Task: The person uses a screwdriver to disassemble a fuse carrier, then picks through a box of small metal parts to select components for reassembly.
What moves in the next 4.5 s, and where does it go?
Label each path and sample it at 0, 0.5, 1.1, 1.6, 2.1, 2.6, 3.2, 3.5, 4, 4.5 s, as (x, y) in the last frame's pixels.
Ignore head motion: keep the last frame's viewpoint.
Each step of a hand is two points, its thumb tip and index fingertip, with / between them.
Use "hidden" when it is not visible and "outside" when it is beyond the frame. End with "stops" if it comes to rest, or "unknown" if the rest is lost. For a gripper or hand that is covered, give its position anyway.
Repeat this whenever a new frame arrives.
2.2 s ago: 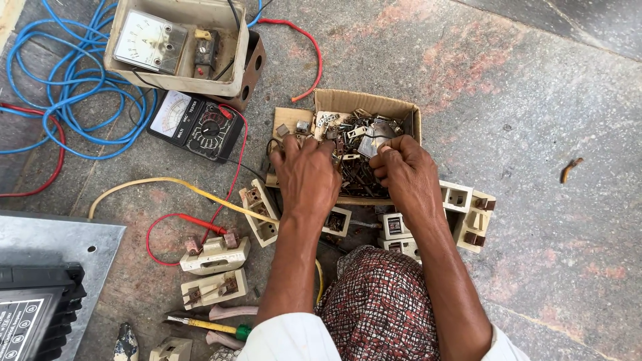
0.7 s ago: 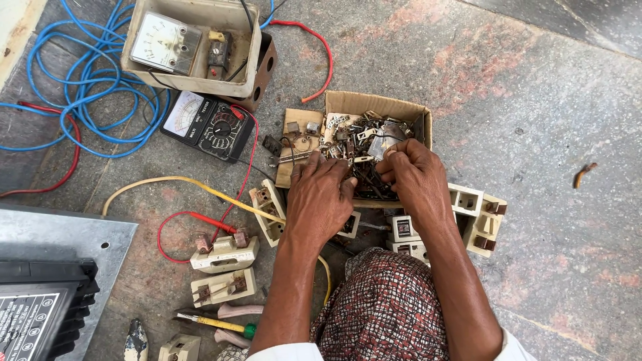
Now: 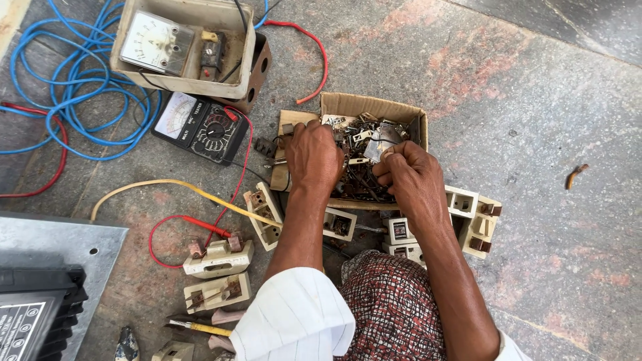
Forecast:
small metal screw: hidden hidden (256, 274) outside outside outside outside outside outside outside
left hand: (329, 149)/(328, 145) (318, 142)/(327, 140) (255, 281)/(250, 269) outside outside outside outside outside outside outside
right hand: (393, 156)/(382, 161) (399, 152)/(389, 156) (263, 286)/(254, 277) outside outside outside outside outside outside outside

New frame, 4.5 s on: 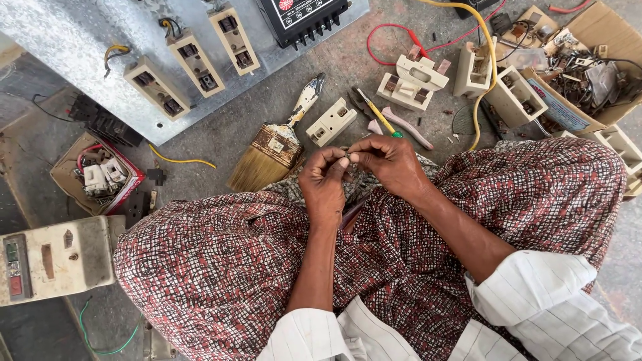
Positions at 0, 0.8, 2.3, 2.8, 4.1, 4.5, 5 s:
small metal screw: (347, 153) (348, 156) (336, 141) (330, 140) (324, 137) stops
left hand: (346, 159)/(345, 151) (346, 159)/(347, 151) (333, 142)/(335, 137) (324, 143)/(326, 135) (319, 131)/(328, 146) stops
right hand: (354, 158)/(351, 151) (355, 156)/(351, 158) (343, 139)/(339, 132) (340, 139)/(335, 135) (331, 142)/(327, 138) (331, 144)/(328, 136) (330, 142)/(329, 141)

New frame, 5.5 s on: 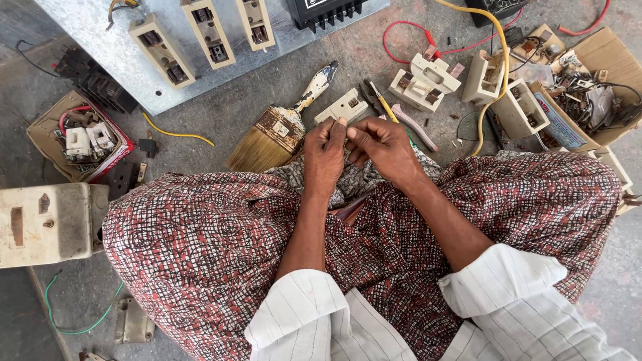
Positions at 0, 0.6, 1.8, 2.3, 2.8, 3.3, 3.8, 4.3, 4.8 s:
green-handled screwdriver with yellow shaft: (389, 110) (389, 110) (389, 110) (386, 109) (383, 107) (403, 78) (321, 116) (335, 63) (320, 70)
cream ceramic fuse holder: (342, 108) (342, 108) (329, 112) (341, 109) (342, 112) (340, 113) (339, 115) (338, 116) (337, 120)
small metal screw: (346, 127) (320, 120) hidden hidden hidden hidden hidden hidden hidden
left hand: (342, 120)/(349, 141) (316, 125)/(321, 124) (324, 136)/(320, 113) (329, 142)/(322, 113) (331, 148)/(329, 121) (326, 136)/(321, 108) (327, 103)/(320, 100) (329, 106)/(333, 94) (333, 105)/(330, 104)
right hand: (351, 133)/(348, 138) (355, 121)/(353, 113) (337, 123)/(326, 116) (365, 87)/(358, 83) (376, 121)/(399, 116) (415, 73)/(399, 66) (341, 126)/(343, 109) (325, 84)/(332, 74) (319, 88)/(319, 70)

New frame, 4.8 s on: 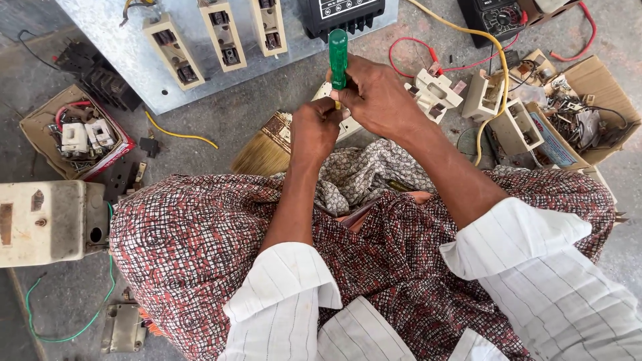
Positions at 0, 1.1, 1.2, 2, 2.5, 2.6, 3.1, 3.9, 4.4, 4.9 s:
green-handled screwdriver with yellow shaft: (338, 76) (343, 80) (343, 81) (341, 91) (346, 94) stops
left hand: (343, 111)/(340, 110) (345, 115)/(342, 109) (346, 115)/(342, 110) (340, 119)/(339, 114) (332, 120)/(339, 114) stops
right hand: (334, 94)/(335, 77) (337, 97)/(338, 83) (336, 98)/(339, 84) (338, 94)/(324, 55) (342, 94)/(330, 61) (336, 97)/(330, 61) (339, 95)/(333, 66) (344, 96)/(339, 66) (346, 99)/(335, 68) (334, 96)/(332, 63)

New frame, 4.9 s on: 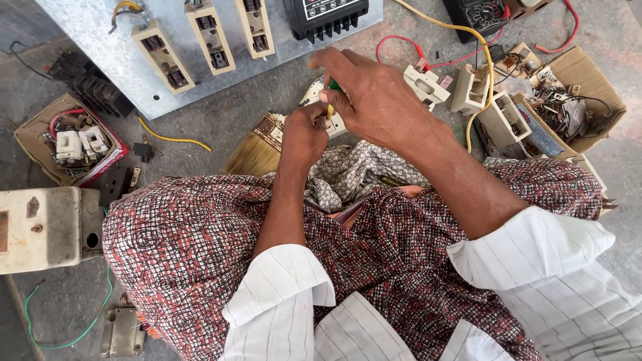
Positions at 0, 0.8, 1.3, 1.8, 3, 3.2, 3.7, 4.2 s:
green-handled screwdriver with yellow shaft: (332, 91) (337, 89) (338, 87) (335, 100) (343, 96) (341, 103) (340, 102) (332, 111)
left hand: (321, 120)/(330, 111) (325, 121)/(329, 115) (321, 122)/(329, 113) (319, 144)/(321, 114) (318, 145)/(323, 113) (321, 145)/(323, 117) (319, 147)/(318, 119) (328, 126)/(330, 103)
right hand: (322, 94)/(318, 62) (324, 87)/(343, 65) (315, 91)/(346, 70) (335, 54)/(332, 89) (327, 112)/(349, 83) (339, 108)/(342, 80) (339, 112)/(348, 83) (331, 106)/(345, 83)

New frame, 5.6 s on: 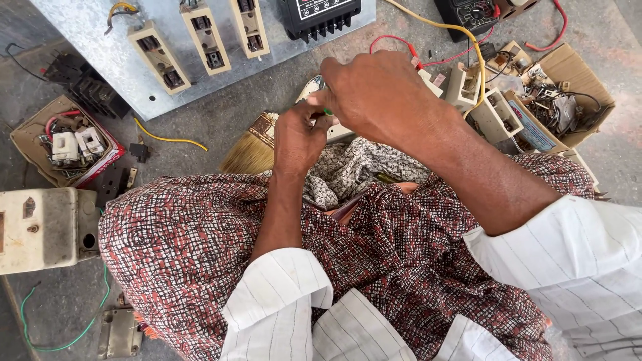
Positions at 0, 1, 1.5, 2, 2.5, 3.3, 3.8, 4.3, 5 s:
green-handled screwdriver with yellow shaft: (328, 111) (334, 105) (331, 116) (339, 112) (360, 106) (375, 105) (340, 95) stops
cream ceramic fuse holder: (338, 130) (336, 126) (334, 127) (334, 127) (337, 124) (336, 125) (360, 129) (329, 115) (348, 122)
left hand: (332, 118)/(328, 110) (310, 126)/(315, 104) (310, 136)/(316, 121) (315, 145)/(315, 112) (321, 140)/(316, 111) (318, 150)/(317, 115) (355, 149)/(364, 108) (356, 134)/(367, 119) (335, 138)/(353, 107)
right hand: (324, 104)/(344, 82) (344, 100)/(325, 71) (334, 107)/(343, 83) (343, 103)/(346, 81) (371, 100)/(373, 88) (398, 108)/(402, 101) (366, 109)/(352, 116) (371, 130)/(354, 126) (361, 141)/(354, 130)

